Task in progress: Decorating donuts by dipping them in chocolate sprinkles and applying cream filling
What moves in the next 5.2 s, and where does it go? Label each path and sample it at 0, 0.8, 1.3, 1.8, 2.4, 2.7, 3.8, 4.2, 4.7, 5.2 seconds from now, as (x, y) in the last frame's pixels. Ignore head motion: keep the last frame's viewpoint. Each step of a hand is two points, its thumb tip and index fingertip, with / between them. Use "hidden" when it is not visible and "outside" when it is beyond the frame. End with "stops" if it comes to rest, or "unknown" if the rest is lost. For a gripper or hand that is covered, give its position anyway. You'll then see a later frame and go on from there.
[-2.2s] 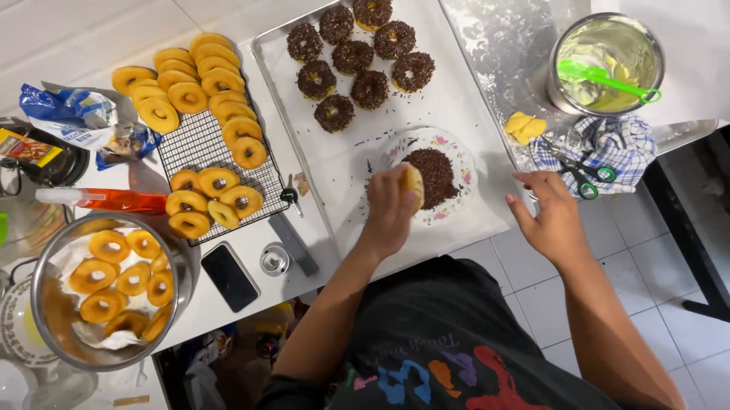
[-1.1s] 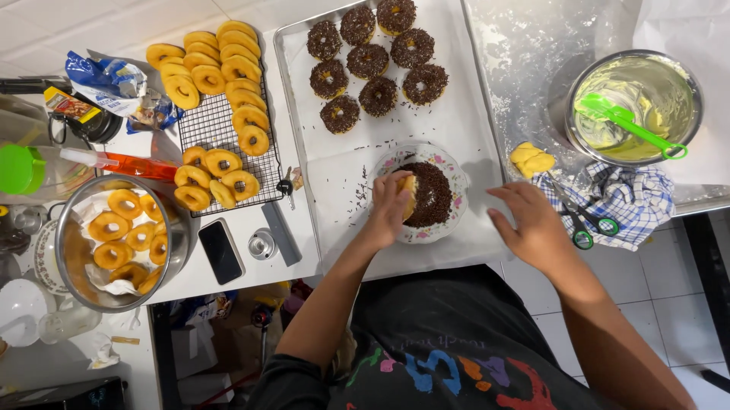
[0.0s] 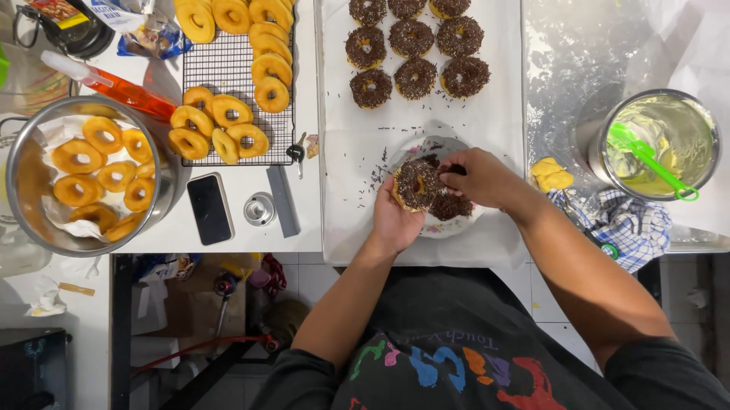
left hand: (393, 171)/(418, 164) (408, 173)/(422, 162) (421, 175)/(423, 156) (385, 170)/(393, 155) (395, 180)/(406, 161) (394, 180)/(405, 161) (403, 173)/(413, 162) (408, 170)/(420, 152) (396, 173)/(411, 156) (406, 175)/(414, 161)
right hand: (444, 176)/(444, 179) (430, 188)/(423, 187) (427, 212)/(441, 176) (423, 202)/(437, 199) (437, 171)/(436, 171) (438, 176)/(435, 174) (439, 175)/(429, 179) (450, 217)/(440, 182) (458, 182)/(453, 179) (443, 187)/(435, 190)

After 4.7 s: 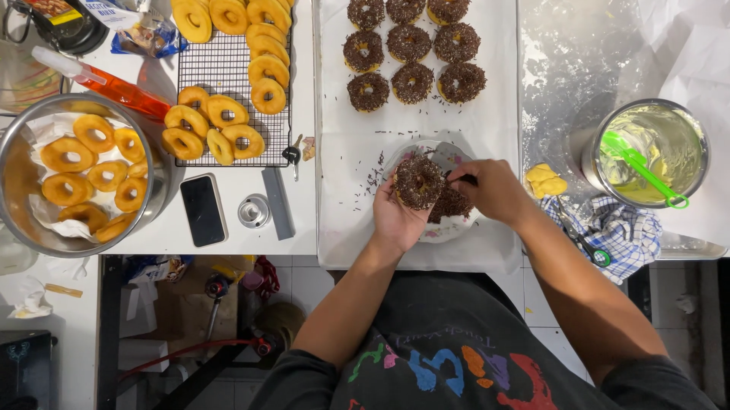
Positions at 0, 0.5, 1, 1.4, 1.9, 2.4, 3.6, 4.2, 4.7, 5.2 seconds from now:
donut coated with chocolate sprinkles: (419, 182) (425, 184) (428, 186) (428, 187) (425, 196) (421, 188) (426, 195) (434, 196) (437, 198) (472, 125)
left hand: (394, 175)/(409, 159) (404, 178)/(412, 164) (408, 178)/(415, 166) (407, 176)/(420, 163) (411, 179)/(426, 166) (401, 179)/(411, 161) (413, 182)/(426, 168) (395, 171)/(437, 163) (399, 164)/(447, 160) (426, 178)/(433, 180)
right hand: (456, 185)/(451, 182) (441, 190)/(433, 193) (430, 188)/(423, 194) (425, 213)/(435, 164) (428, 241)/(424, 167) (443, 209)/(434, 188) (420, 232)/(425, 164) (426, 234)/(441, 153) (432, 226)/(446, 148) (457, 145)/(504, 77)

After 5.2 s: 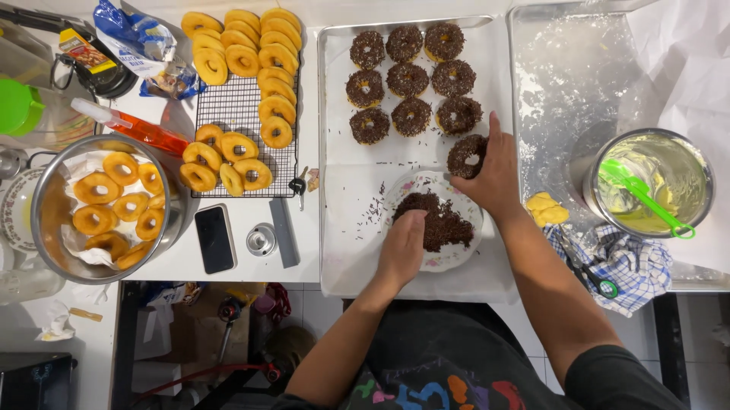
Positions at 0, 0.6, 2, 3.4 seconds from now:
blue and white checkered cloth: (619, 265) (619, 265) (619, 265) (640, 256)
left hand: (419, 211)/(429, 211) (432, 223)/(433, 222) (387, 235)/(376, 233) (613, 291)/(620, 276)
right hand: (452, 177)/(492, 115) (436, 165)/(484, 112) (467, 220)/(477, 223) (624, 287)/(635, 262)

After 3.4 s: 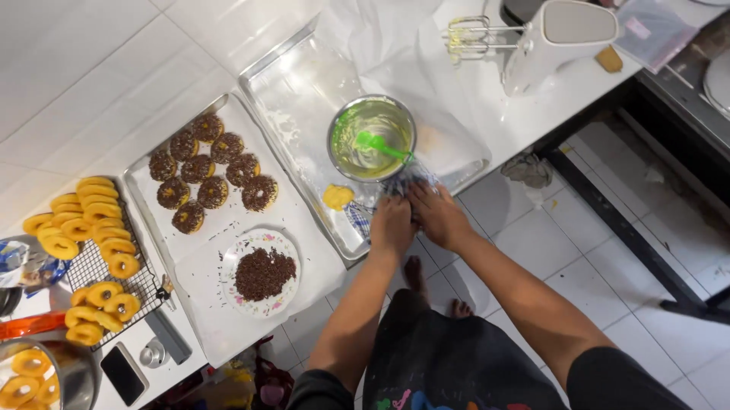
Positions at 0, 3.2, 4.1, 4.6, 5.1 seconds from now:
plain golden donut: (76, 229) (76, 229) (21, 310) (28, 349) (19, 407)
right hand: (416, 218)/(408, 196) (79, 229)/(81, 220) (34, 309)/(50, 312) (44, 335)/(33, 334) (10, 401)/(2, 391)

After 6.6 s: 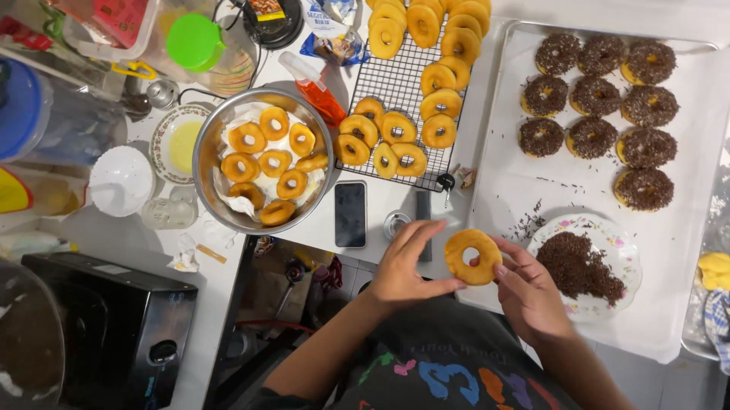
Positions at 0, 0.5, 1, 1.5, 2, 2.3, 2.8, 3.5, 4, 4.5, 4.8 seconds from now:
plain golden donut: (472, 256) (443, 218) (360, 228) (341, 221) (331, 218) (330, 218) (356, 210) (350, 209) (316, 211) (306, 206) (305, 212)
plain golden donut: (438, 80) (438, 80) (438, 80) (438, 80) (435, 79) (453, 32) (474, 98) (407, 71) (409, 54) stops
plain golden donut: (454, 71) (454, 71) (454, 71) (454, 71) (454, 71) (454, 71) (454, 71) (453, 73) (452, 75) (440, 54) (440, 64)
left hand: (461, 285)/(444, 223) (412, 267)/(388, 208) (369, 245)/(356, 204) (354, 249)/(348, 201) (345, 245)/(339, 199) (345, 245)/(338, 200) (364, 235)/(364, 188) (354, 234)/(354, 188) (323, 236)/(311, 196) (312, 230)/(302, 190) (312, 235)/(302, 196)
right hand: (497, 268)/(487, 241) (454, 228)/(452, 201) (371, 243)/(374, 215) (454, 92)/(466, 76) (439, 80)/(448, 70) (458, 40)/(463, 29) (459, 98)/(448, 77) (413, 66)/(413, 55) (460, 76)/(474, 74) (458, 59)/(466, 46) (442, 103)/(456, 95)

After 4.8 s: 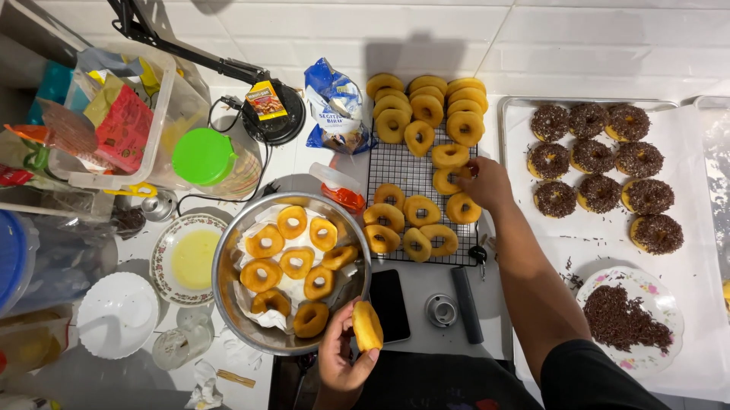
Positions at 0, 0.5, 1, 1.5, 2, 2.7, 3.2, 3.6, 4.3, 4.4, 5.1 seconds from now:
plain golden donut: (366, 327) (363, 350) (361, 361) (383, 380) (440, 373) (561, 337) (579, 361) (577, 360) outside outside outside
plain golden donut: (449, 180) (444, 158) stops
plain golden donut: (463, 208) (463, 208) (463, 209) (454, 195) (451, 186) stops
left hand: (375, 350)/(352, 305) (373, 374)/(348, 327) (372, 385)/(347, 337) (359, 388)/(375, 341) (409, 378)/(447, 332) (555, 339)/(548, 308) (578, 364)/(560, 334) (575, 361)/(561, 332) outside/(702, 347) outside/(723, 350) outside
right hand: (456, 177)/(466, 167) (448, 160)/(463, 152) (462, 198)/(472, 185) (461, 193)/(461, 182) (614, 280)/(628, 270) outside outside outside outside outside outside

